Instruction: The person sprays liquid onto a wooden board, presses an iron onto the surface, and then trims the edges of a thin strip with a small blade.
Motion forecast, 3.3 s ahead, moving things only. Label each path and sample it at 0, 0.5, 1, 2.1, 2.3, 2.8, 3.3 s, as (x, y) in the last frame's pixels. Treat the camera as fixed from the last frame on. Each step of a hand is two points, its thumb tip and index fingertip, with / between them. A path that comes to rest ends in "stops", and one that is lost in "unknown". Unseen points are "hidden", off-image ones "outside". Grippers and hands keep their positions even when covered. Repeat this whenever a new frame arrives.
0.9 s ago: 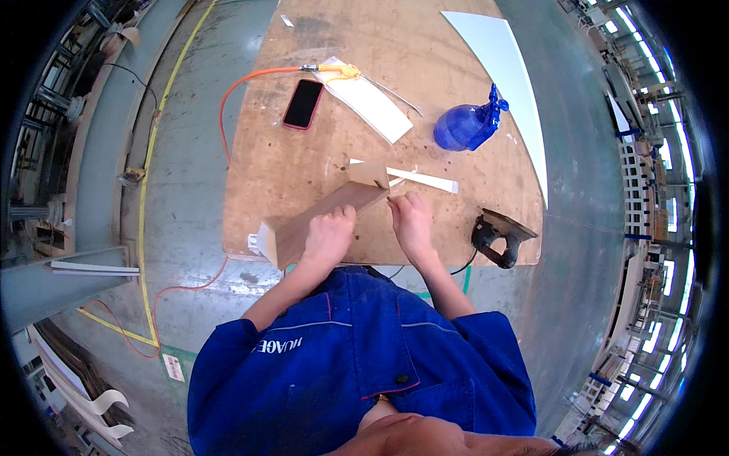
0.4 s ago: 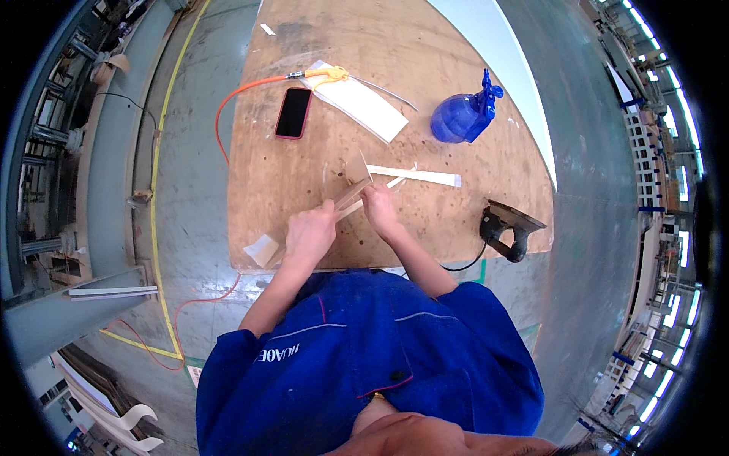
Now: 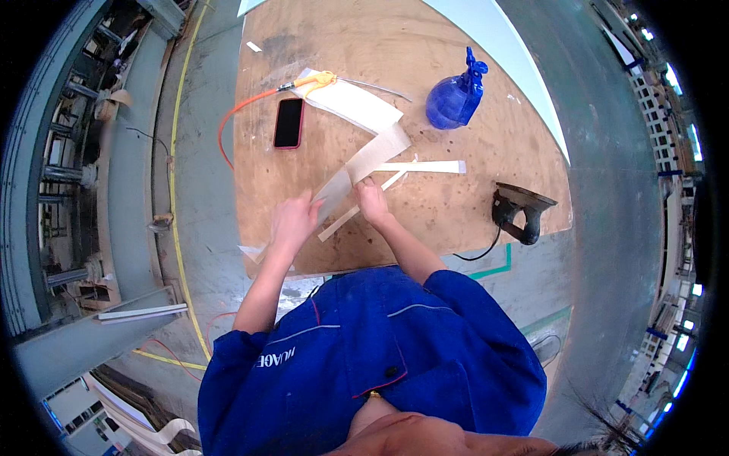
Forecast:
wooden board: (319, 205) (312, 207) (304, 206) (319, 184) (328, 181) stops
small metal blade: (360, 186) (352, 184) (354, 189) (357, 230) (351, 226) hidden hidden
short taped veneer offcut: (253, 254) (239, 243) (232, 234) (321, 237) (334, 231) (341, 240) (338, 239)
left hand: (319, 201)/(306, 207) (312, 192)/(296, 198) (303, 188)/(287, 191) (308, 153)/(289, 118) (330, 147)/(311, 113) stops
right hand: (357, 192)/(359, 190) (361, 196)/(357, 190) (362, 197)/(357, 193) (383, 230)/(374, 227) (370, 229)/(355, 224) (378, 241)/(370, 235) (375, 236)/(365, 230)

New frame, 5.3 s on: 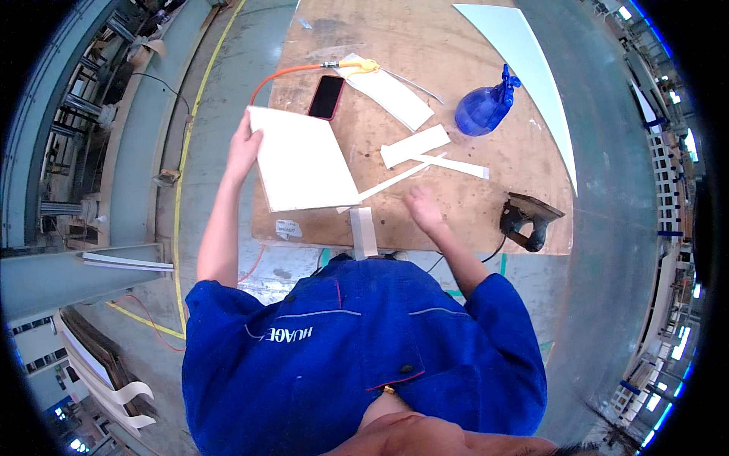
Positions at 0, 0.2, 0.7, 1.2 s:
wooden board: (302, 162) (302, 171) (320, 191) (274, 208)
small metal blade: hidden (405, 195) (420, 188) (446, 205)
left hand: (258, 130)/(249, 110) (249, 158)/(254, 147) (274, 199)/(281, 198) (235, 226)/(242, 218)
right hand: (408, 205)/(408, 203) (414, 203)/(418, 202) (419, 191)/(414, 195) (455, 199)/(456, 196)

